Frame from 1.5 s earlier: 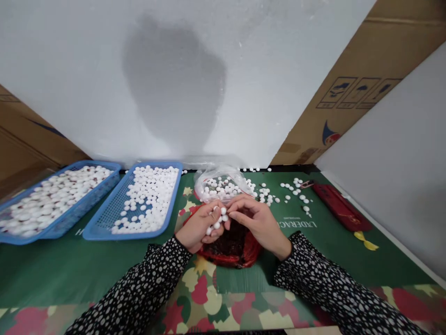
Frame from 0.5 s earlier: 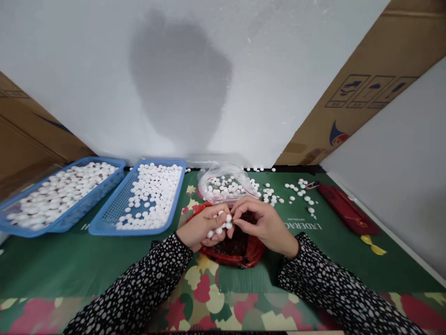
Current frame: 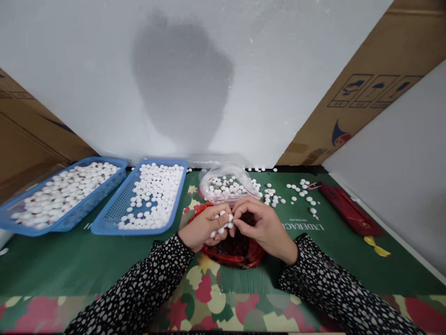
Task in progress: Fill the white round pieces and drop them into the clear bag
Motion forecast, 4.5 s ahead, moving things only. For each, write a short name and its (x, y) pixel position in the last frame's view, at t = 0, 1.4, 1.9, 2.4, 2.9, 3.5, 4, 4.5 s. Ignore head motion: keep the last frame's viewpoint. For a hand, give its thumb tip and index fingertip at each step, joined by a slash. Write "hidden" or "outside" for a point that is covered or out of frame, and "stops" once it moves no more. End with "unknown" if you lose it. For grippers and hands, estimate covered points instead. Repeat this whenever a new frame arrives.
handful of white round pieces: (220, 227) (212, 212) (212, 213) (211, 216) (215, 213) (213, 213) (211, 212) (210, 215)
white round piece: hidden hidden hidden (224, 206) (229, 212) (226, 210) (225, 211) (225, 190)
left hand: (235, 213)/(229, 222) (217, 198)/(228, 199) (220, 199)/(226, 200) (226, 204)/(225, 204) (234, 213)/(225, 213) (232, 212)/(222, 211) (231, 210)/(220, 211) (219, 195)/(214, 204)
right hand: (235, 220)/(237, 223) (237, 222)/(230, 222) (230, 227)/(225, 230) (231, 216)/(232, 219) (235, 205)/(235, 205) (233, 211)/(228, 207) (230, 210)/(225, 210) (228, 191)/(226, 188)

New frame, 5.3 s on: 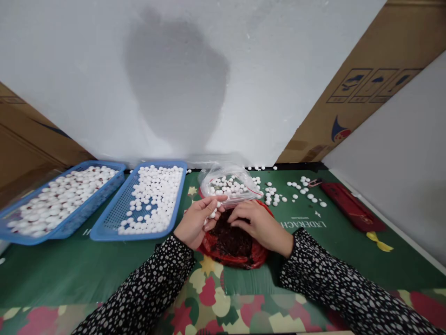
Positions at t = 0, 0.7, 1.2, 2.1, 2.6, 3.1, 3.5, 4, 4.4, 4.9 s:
handful of white round pieces: (211, 216) (216, 217) (214, 214) (214, 214) (209, 215) (212, 208) (214, 210) (215, 211) (215, 214) (204, 210)
white round piece: (219, 204) (224, 205) (228, 210) (232, 210) hidden hidden hidden hidden hidden hidden
left hand: (222, 199)/(226, 198) (226, 203)/(226, 205) (231, 208)/(226, 210) (220, 197)/(223, 209) (221, 200)/(219, 205) (229, 207)/(224, 206) (228, 206)/(226, 205) (233, 209)/(229, 212) (233, 211)/(231, 214) (220, 198)/(219, 204)
right hand: (231, 223)/(227, 225) (235, 211)/(235, 210) (233, 213)/(234, 214) (233, 215)/(232, 208) (227, 228)/(222, 225) (233, 221)/(229, 223) (238, 211)/(236, 212) (234, 215)/(235, 216) (233, 216)/(234, 213) (240, 197)/(230, 188)

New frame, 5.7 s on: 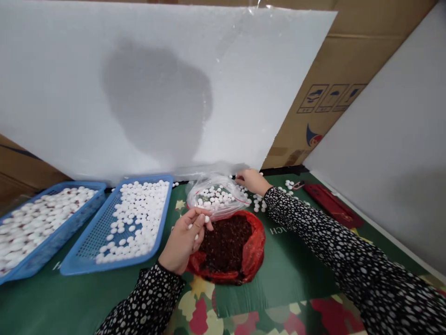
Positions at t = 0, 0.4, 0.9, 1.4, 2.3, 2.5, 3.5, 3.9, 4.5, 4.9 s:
white round piece: (207, 219) (209, 221) (212, 224) (211, 223) (216, 226) (216, 227) hidden hidden hidden hidden
left hand: (209, 214)/(210, 216) (212, 217)/(213, 217) (216, 220)/(217, 220) (214, 219)/(212, 220) (219, 224)/(217, 224) (219, 224)/(216, 225) (200, 211)/(200, 225) (210, 216)/(210, 217) (214, 220)/(214, 220) (207, 213)/(204, 214)
right hand: (236, 181)/(238, 183) (242, 173)/(241, 170) (219, 245)/(214, 236) (221, 231)/(225, 231) (220, 231)/(222, 232) (220, 231)/(222, 232) (221, 224)/(214, 222) (220, 240)/(216, 241) (222, 224)/(223, 224) (221, 236)/(218, 235)

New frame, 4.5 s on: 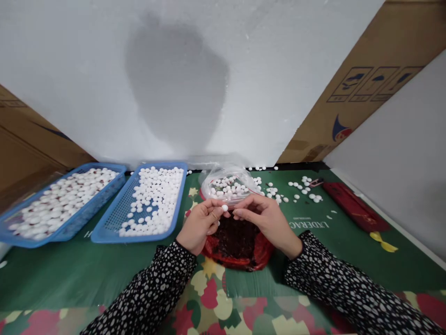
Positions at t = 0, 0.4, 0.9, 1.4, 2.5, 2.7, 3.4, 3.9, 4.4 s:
white round piece: (224, 207) (217, 200) (221, 203) (226, 208) (229, 212) (228, 212) (234, 203) hidden hidden
left hand: (228, 206)/(226, 207) (221, 199)/(217, 200) (224, 202)/(222, 203) (229, 206)/(225, 212) (232, 209)/(227, 214) (232, 210)/(229, 214) (219, 198)/(220, 204) (215, 197)/(215, 197) (229, 210)/(225, 208)
right hand: (235, 211)/(236, 211) (232, 223)/(228, 222) (235, 217)/(234, 220) (234, 214)/(235, 215) (232, 217)/(229, 210) (233, 215)/(226, 212) (236, 203)/(230, 198) (230, 233)/(229, 235) (237, 210)/(238, 217)

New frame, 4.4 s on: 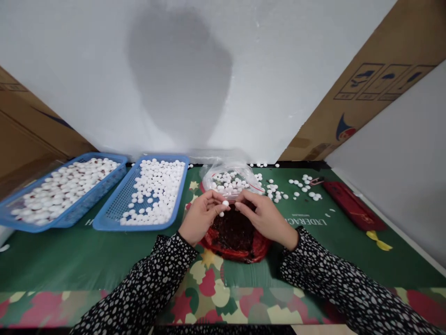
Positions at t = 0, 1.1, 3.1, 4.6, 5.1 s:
white round piece: (225, 204) (228, 207) (206, 197) (224, 203) (226, 205)
left hand: (230, 203)/(225, 202) (232, 208)/(225, 210) (215, 198)/(216, 197) (229, 204)/(227, 199) (229, 207)/(227, 204)
right hand: (237, 204)/(238, 211) (234, 210)/(232, 215) (226, 221)/(224, 220) (237, 203)/(242, 203) (232, 210)/(232, 211)

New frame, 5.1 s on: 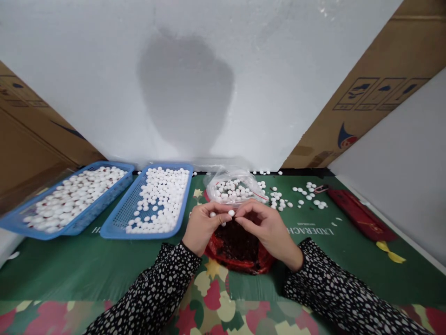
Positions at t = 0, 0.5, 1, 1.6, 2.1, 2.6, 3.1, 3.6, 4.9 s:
white round piece: (224, 223) (224, 223) hidden hidden (225, 209) (230, 213) (231, 217) hidden hidden
white round piece: (213, 215) (212, 215) hidden hidden (209, 212) (212, 214) (213, 217) hidden (230, 213)
left hand: (234, 215)/(232, 212) (233, 215)/(233, 212) (230, 216)/(236, 217) (225, 225)/(226, 225) (226, 208)/(227, 208) (233, 212)/(232, 212) (235, 215)/(230, 219) (225, 203)/(220, 206) (233, 212)/(232, 210)
right hand: (237, 218)/(237, 219) (237, 218)/(238, 221) (236, 219)/(238, 217) (236, 219)/(230, 221) (236, 218)/(233, 222) (236, 215)/(236, 218) (233, 220)/(230, 213) (240, 211)/(233, 211) (235, 214)/(236, 217)

